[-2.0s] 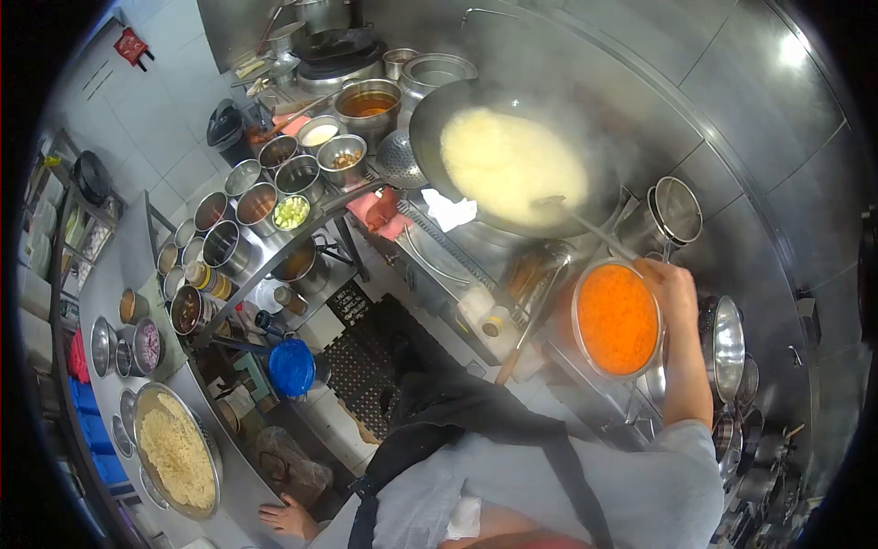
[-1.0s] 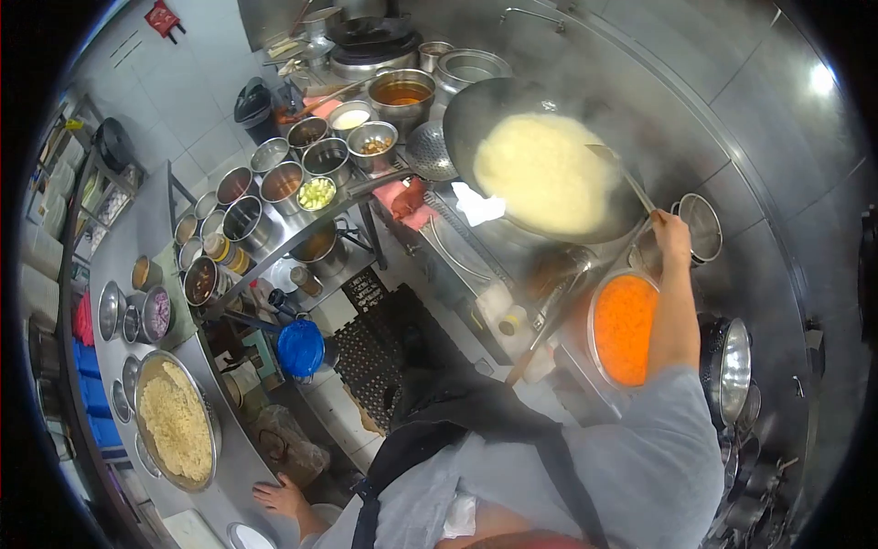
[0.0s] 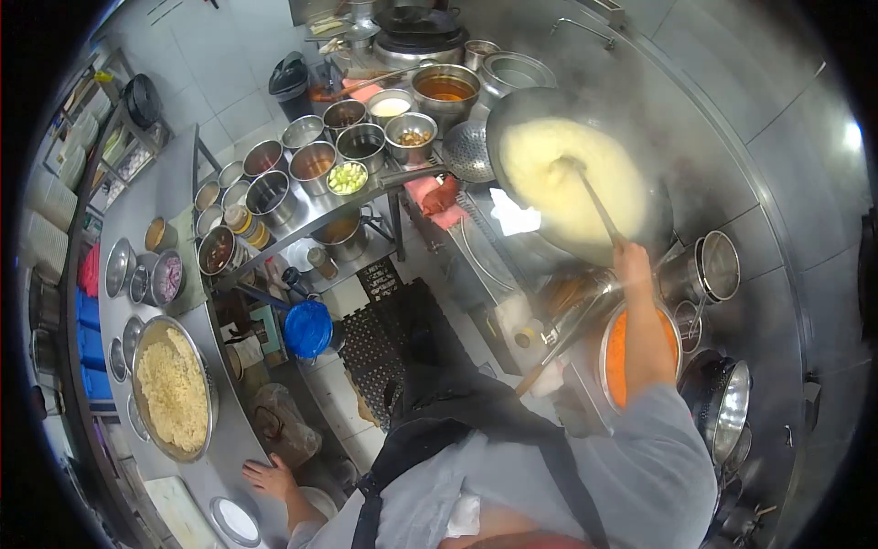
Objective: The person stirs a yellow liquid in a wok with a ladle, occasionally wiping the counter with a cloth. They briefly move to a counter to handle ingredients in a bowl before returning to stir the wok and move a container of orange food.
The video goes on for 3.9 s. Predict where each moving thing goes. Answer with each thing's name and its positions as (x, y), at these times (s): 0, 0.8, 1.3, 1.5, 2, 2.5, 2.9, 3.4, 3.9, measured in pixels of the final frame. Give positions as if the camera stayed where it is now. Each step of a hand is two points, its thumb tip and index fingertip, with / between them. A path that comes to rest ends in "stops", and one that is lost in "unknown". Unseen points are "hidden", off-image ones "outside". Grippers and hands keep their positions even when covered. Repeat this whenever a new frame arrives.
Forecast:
long metal spatula with wooden handle: (598, 206) (684, 252) (623, 247) (605, 215) (644, 198) (667, 269) (601, 226) (609, 180) (661, 253)
right hand: (618, 242)/(616, 232) (716, 295)/(721, 286) (649, 292)/(649, 277) (626, 259)/(627, 247) (662, 222)/(662, 220) (702, 315)/(708, 299) (633, 277)/(636, 259) (627, 205)/(624, 204) (690, 287)/(692, 278)

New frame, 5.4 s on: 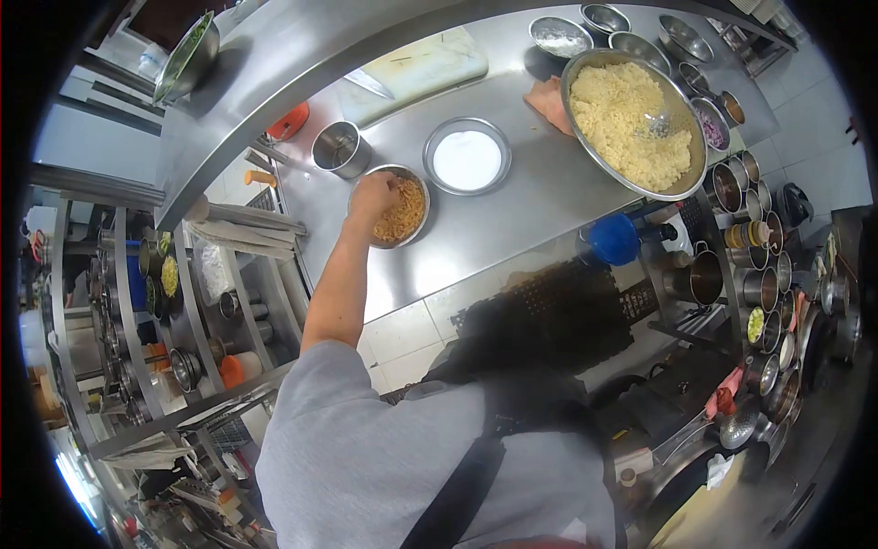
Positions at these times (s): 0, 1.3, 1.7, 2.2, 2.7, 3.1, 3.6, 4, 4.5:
long metal spatula with wooden handle: hidden (670, 540) (677, 528) (684, 514) (689, 518) (658, 546) (663, 531) (687, 511) (675, 531)
left hand: (392, 186)/(395, 178) (392, 189)/(396, 180) (378, 191)/(374, 186) (404, 196)/(396, 191) (375, 186)/(376, 181) (402, 198)/(394, 189) (371, 191)/(374, 175) (382, 208)/(374, 185) (387, 194)/(378, 173)
right hand: (674, 528)/(672, 529) (658, 547)/(656, 546) outside (672, 523)/(673, 526) (671, 526)/(669, 527) outside (646, 543)/(652, 542) (673, 519)/(676, 521) (659, 538)/(658, 538)

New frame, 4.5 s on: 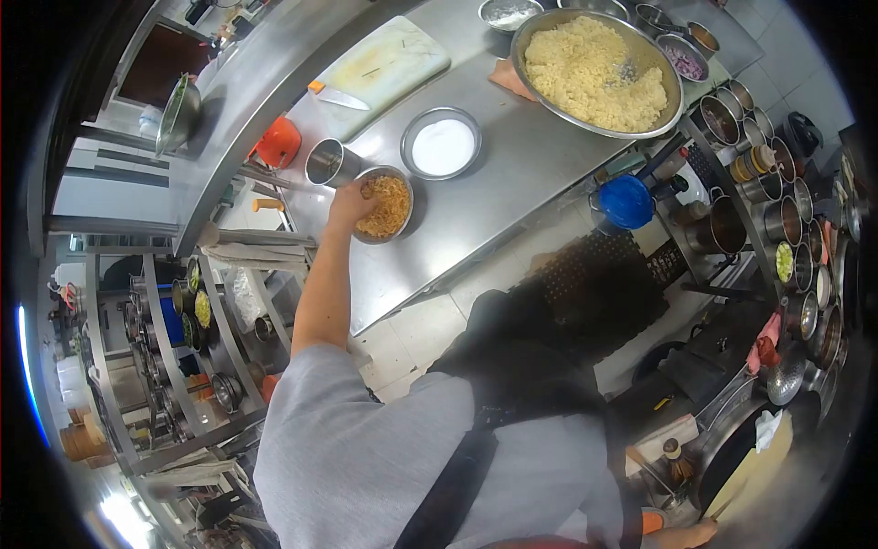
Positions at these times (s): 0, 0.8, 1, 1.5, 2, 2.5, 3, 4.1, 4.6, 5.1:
long metal spatula with wooden handle: (728, 504) (727, 493) (734, 487) (744, 484) (717, 505) (726, 494) (736, 494) (734, 492) (740, 518) outside
left hand: (376, 194)/(365, 177) (397, 193)/(392, 184) (373, 200)/(370, 196) (377, 183)/(375, 178) (366, 186)/(368, 182) (375, 182)/(373, 180) (366, 186)/(365, 178) (364, 174)/(359, 167) (589, 227)/(584, 211) (587, 274)/(579, 274)
right hand: (711, 514)/(711, 514) (715, 509)/(719, 509) (722, 500)/(723, 502) (732, 493)/(728, 497) (697, 521)/(701, 522) (713, 505)/(712, 508) (724, 504)/(721, 508) (716, 506)/(720, 506) (721, 536)/(722, 533) outside

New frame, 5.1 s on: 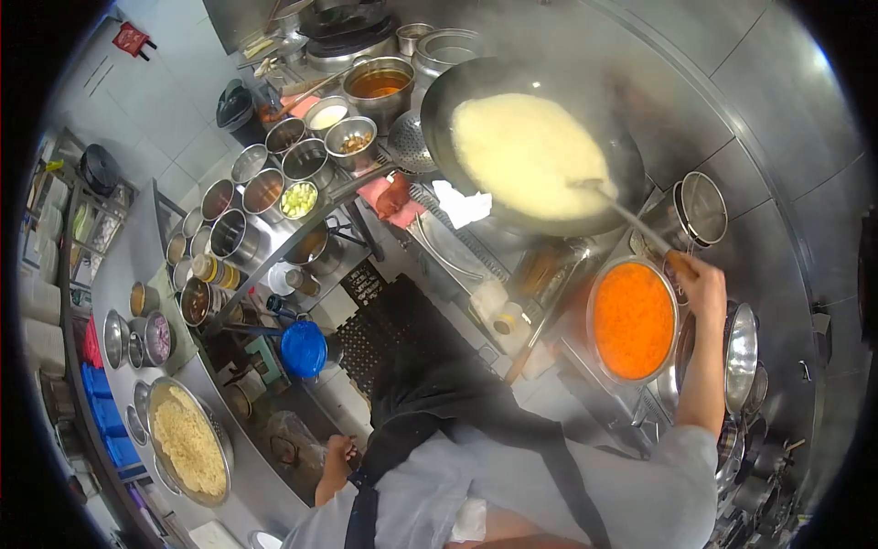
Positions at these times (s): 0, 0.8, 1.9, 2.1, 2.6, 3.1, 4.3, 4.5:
long metal spatula with wooden handle: (635, 221) (537, 137) (538, 156) (535, 146) (551, 126) (603, 181) (537, 136) (563, 135)
left hand: (351, 434)/(353, 441) (293, 314)/(291, 319) (383, 39)/(384, 38) (412, 37)/(412, 38) (420, 41)/(424, 41) (363, 79)/(370, 71) (326, 271)/(333, 269) (324, 272)/(328, 270)
right hand: (680, 266)/(684, 248) (555, 179)/(557, 164) (541, 191)/(562, 189) (524, 174)/(546, 172) (540, 169)/(555, 155) (610, 257)/(629, 239) (546, 178)/(553, 170) (568, 171)/(579, 170)

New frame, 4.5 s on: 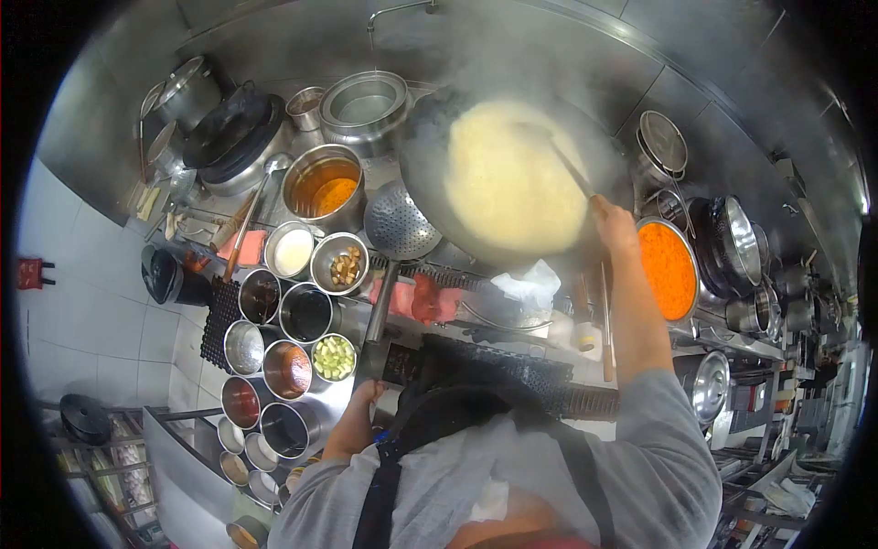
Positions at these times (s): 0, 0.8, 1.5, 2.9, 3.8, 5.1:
long metal spatula with wooden handle: (571, 167) (614, 261) (567, 177) (562, 242) (637, 187) (563, 189)
left hand: (383, 392)/(382, 386) (403, 372)/(401, 378) (391, 409)/(398, 401) (420, 412)/(415, 409) (396, 540)/(382, 542) (405, 533)/outside
right hand: (595, 204)/(598, 194) (669, 322)/(669, 301) (599, 218)/(596, 201) (616, 278)/(616, 258) (666, 211)/(662, 200) (595, 211)/(591, 198)

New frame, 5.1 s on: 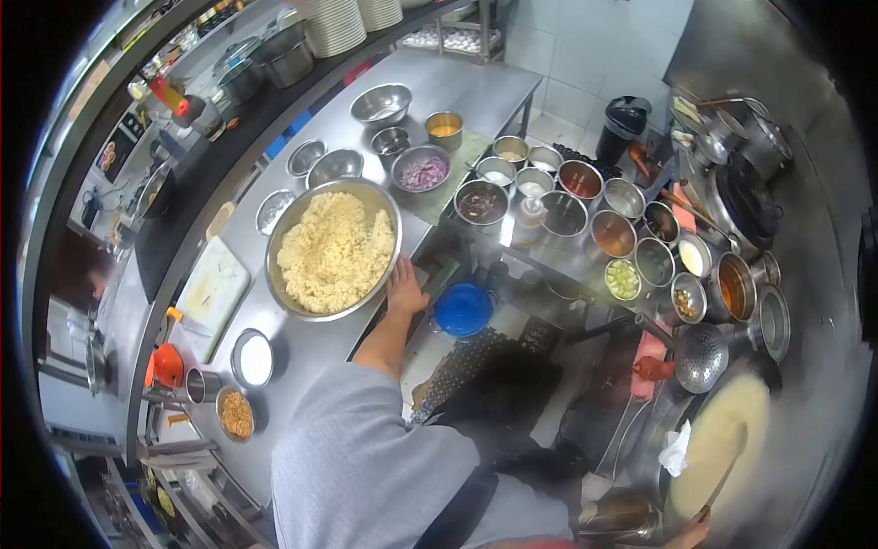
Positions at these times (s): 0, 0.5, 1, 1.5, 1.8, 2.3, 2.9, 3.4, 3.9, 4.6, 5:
long metal spatula with wooden handle: (722, 482) (712, 540) outside (706, 504) (735, 487) (746, 512) (679, 546) (730, 489) (759, 473) outside (703, 534)
right hand: (700, 510)/(708, 507) outside outside (683, 538)/(687, 535) (721, 514)/(720, 511) outside outside (716, 503)/(719, 504) (753, 482)/(758, 481) unknown

